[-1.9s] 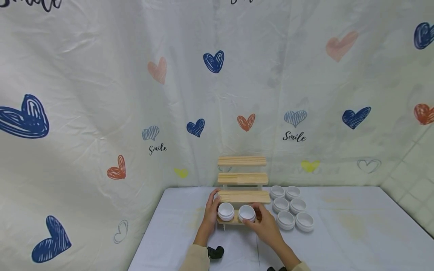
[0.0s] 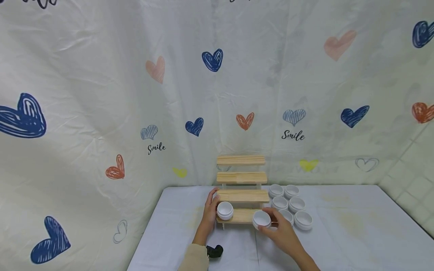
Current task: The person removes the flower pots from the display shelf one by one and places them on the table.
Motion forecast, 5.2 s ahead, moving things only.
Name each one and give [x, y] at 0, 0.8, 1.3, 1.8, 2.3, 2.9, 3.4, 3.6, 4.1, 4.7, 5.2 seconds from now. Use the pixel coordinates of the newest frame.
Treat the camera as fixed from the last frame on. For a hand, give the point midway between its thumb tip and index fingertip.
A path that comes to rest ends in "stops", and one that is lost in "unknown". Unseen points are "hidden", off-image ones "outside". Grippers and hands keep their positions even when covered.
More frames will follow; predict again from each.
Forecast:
small white flower pot: [262, 220] [271, 223] [278, 223] [283, 226] [287, 230] [289, 234] stops
right hand: [266, 219] [276, 221] [282, 222] [288, 226] [292, 230] [294, 233] stops

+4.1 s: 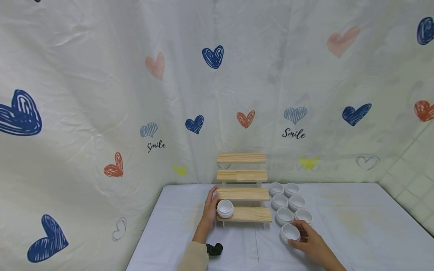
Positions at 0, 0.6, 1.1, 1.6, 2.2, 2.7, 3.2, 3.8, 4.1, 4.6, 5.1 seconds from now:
right hand: [295, 234] [295, 234] [295, 234] [296, 223] [268, 215] [248, 210] [237, 209] [234, 209] stops

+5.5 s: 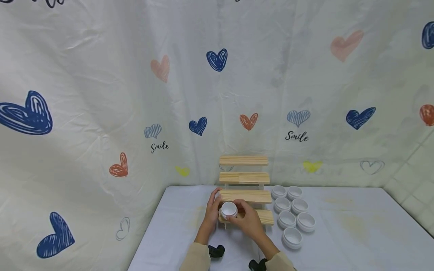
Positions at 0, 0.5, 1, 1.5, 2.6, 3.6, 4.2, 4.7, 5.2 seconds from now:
small white flower pot: [229, 211] [232, 212] [237, 214] [242, 218] [261, 227] [289, 230] [304, 232] [314, 234] [316, 236]
right hand: [235, 211] [237, 212] [243, 215] [248, 219] [268, 228] [295, 232] [311, 232] [322, 234] [324, 235]

